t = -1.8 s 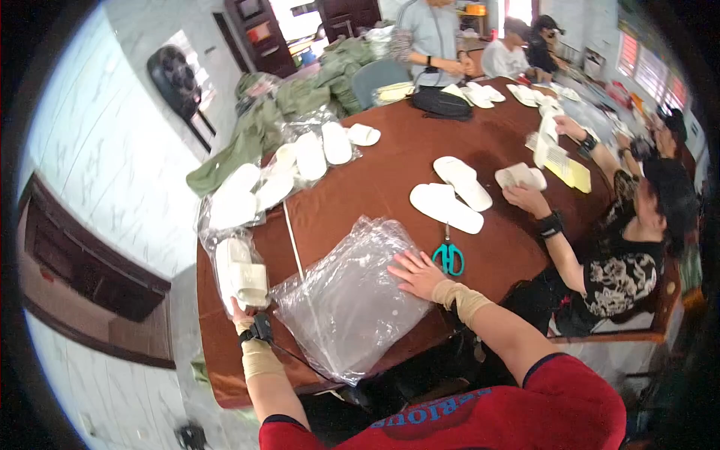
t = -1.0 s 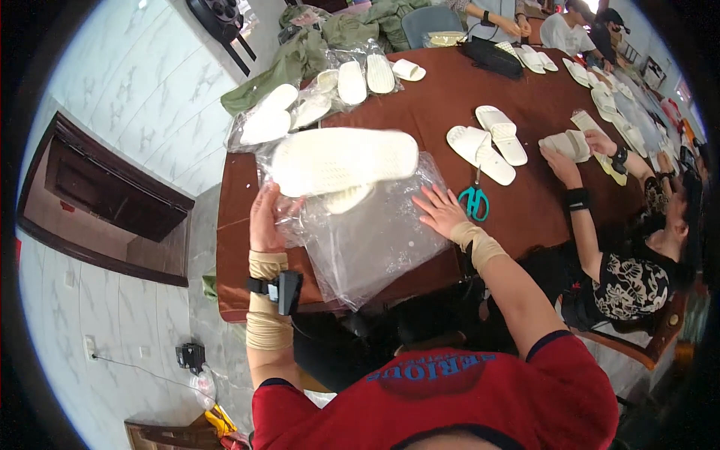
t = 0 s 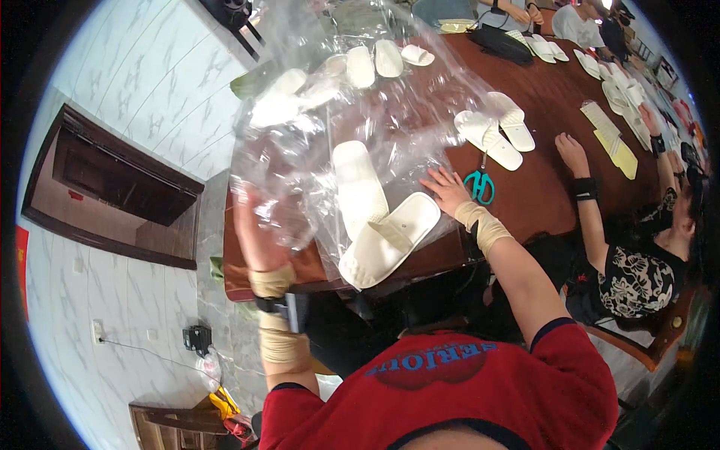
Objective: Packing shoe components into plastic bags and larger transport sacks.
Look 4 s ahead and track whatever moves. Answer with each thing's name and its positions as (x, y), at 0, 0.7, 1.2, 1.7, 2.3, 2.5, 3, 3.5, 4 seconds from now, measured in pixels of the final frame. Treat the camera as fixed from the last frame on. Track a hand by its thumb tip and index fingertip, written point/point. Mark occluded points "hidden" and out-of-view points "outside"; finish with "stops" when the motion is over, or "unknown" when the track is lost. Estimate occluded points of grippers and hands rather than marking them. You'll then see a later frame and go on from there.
pair of white slippers: (375, 219) (378, 218) (500, 82) (584, 135) stops
clear plastic bag: (343, 118) (328, 191) (331, 187) (374, 196) (420, 231) (421, 230) (423, 242) (421, 240) (426, 252)
left hand: (243, 201)/(255, 189) (308, 254)/(321, 242) (311, 251)/(322, 242) (310, 245)/(317, 236) (358, 266)/(346, 256) (359, 259)/(352, 253) (345, 280)/(343, 279) (336, 272)/(340, 270) (359, 219)/(362, 216)
right hand: (433, 198)/(423, 181) (389, 225)/(386, 217) (539, 65)/(537, 56) (480, 151)/(471, 138) (500, 220)/(499, 216) (502, 218)/(501, 215) (519, 250)/(515, 242) (495, 208)/(494, 194) (501, 213)/(501, 199)

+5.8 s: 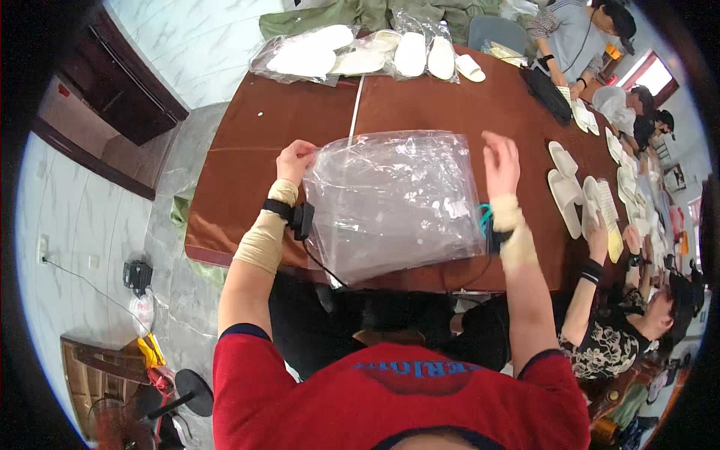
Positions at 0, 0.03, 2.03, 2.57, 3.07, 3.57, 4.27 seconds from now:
clear plastic bag: (390, 202) (391, 202) (402, 206) (407, 205) (400, 197) (403, 186) (392, 197)
left hand: (312, 154)/(314, 148) (311, 155)/(313, 148) (358, 236)/(357, 208) (354, 241)/(352, 211) (356, 259)/(351, 222) (354, 237)/(353, 200) (350, 241)/(347, 207)
right hand: (484, 151)/(480, 135) (470, 166)/(465, 153) (471, 271)/(469, 260) (497, 267)/(494, 260) (490, 217)/(488, 209) (485, 237)/(491, 223) (447, 255)/(461, 234)

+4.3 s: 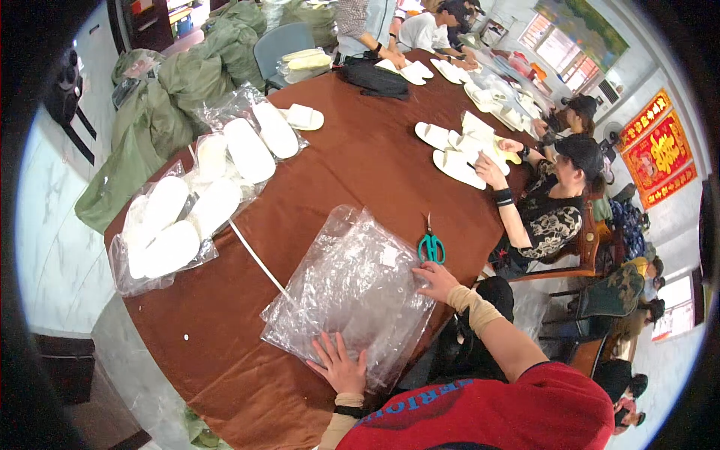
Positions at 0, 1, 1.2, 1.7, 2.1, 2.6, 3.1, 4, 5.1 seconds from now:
pair of white slippers: (262, 139) (262, 139) (262, 139) (262, 139) (262, 139) (287, 139) (314, 223) (330, 215) (355, 376)
clear plastic bag: (257, 133) (257, 133) (257, 133) (257, 133) (257, 133) (279, 140) (305, 224) (320, 215) (339, 387)
left hand: (363, 353)/(337, 337) (352, 354)/(335, 329) (330, 347)/(324, 334) (288, 183)/(286, 171) (273, 184)/(275, 159) (259, 146)/(255, 148) (266, 243)/(275, 243) (309, 246)/(308, 232) (323, 409)/(309, 396)
right hand: (419, 292)/(414, 269) (411, 282)/(401, 271) (411, 283)/(400, 271) (401, 289)/(391, 282) (409, 295)/(399, 288) (403, 286)/(398, 284) (399, 276)/(394, 276) (395, 274)/(392, 274) (384, 263)/(396, 273)

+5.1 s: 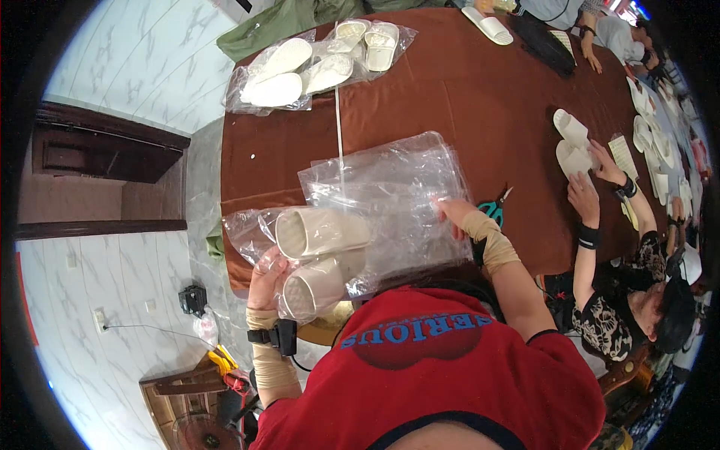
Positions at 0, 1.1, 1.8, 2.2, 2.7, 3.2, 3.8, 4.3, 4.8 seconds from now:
pair of white slippers: (322, 256) (404, 218) (393, 223) (381, 223) (390, 214) (388, 200) (422, 200) (469, 137) (395, 204)
clear plastic bag: (304, 253) (396, 220) (396, 218) (389, 218) (391, 211) (384, 211) stops
left hand: (284, 261)/(285, 246) (327, 235)/(326, 226) (332, 236)/(332, 233) (330, 236)/(332, 233) (333, 237)/(333, 233) (323, 241)/(315, 231) (344, 226)/(332, 207) unknown
right hand: (435, 199)/(444, 219) (454, 199)/(453, 189) (434, 217)/(429, 202) (406, 231)/(386, 218) (402, 220)/(394, 211) (404, 202)/(398, 194) (442, 198)/(433, 192) (499, 157)/(500, 149) (420, 206)/(413, 195)

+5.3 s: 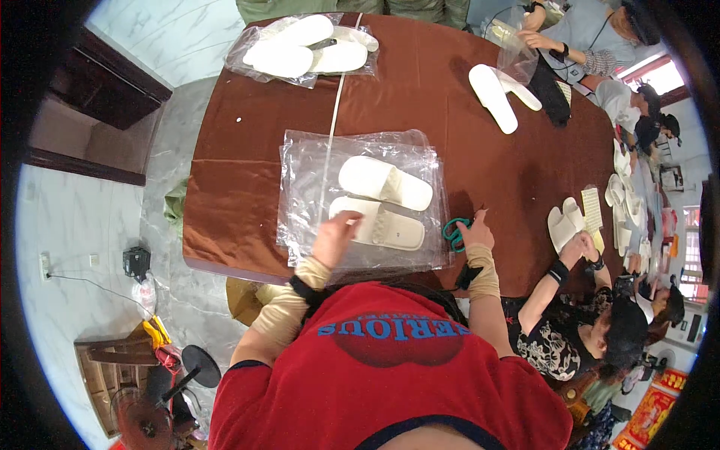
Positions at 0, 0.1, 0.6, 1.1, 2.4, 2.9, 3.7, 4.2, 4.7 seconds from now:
teal-handled scissors: (458, 232) (458, 232) (469, 220) (449, 207) (424, 210) (420, 209) (429, 200) (371, 200) (366, 204)
left hand: (354, 223)/(353, 214) (383, 229)/(382, 217) (398, 236)/(390, 217) (396, 230)/(388, 217) (397, 241)/(375, 213) (397, 243)/(385, 216) (333, 196)/(332, 195) (339, 197)/(334, 197) (342, 202)/(339, 202)
right hand: (462, 223)/(476, 211) (459, 224)/(477, 207) (464, 230)/(478, 215) (443, 221)/(450, 196) (430, 219)/(425, 202) (421, 215)/(414, 200) (433, 213)/(432, 189) (380, 206)/(374, 188) (376, 205)/(370, 193)

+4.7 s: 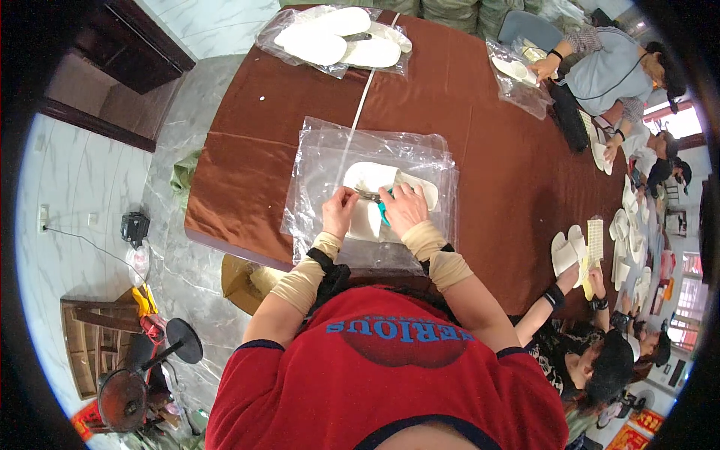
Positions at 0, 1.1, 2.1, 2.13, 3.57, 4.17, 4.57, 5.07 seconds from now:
pair of white slippers: (385, 201) (387, 207) (387, 207) (387, 207) (389, 200) (527, 203) (535, 206) (535, 206)
teal-handled scissors: (380, 200) (471, 217) (476, 219) stops
left hand: (356, 195)/(352, 194) (203, 238)/(206, 243) (347, 296)/(358, 294) (347, 297)/(358, 296) (331, 214)/(334, 196) (317, 186)/(318, 177) (337, 69)/(333, 52) (324, 54)/(322, 51)
right hand: (389, 203)/(385, 191) (472, 224)/(480, 216) (420, 339)/(422, 332) (416, 339)/(416, 332) (375, 197)/(375, 188) (522, 207)/(531, 194) (469, 215)/(475, 192) (463, 227)/(473, 199)

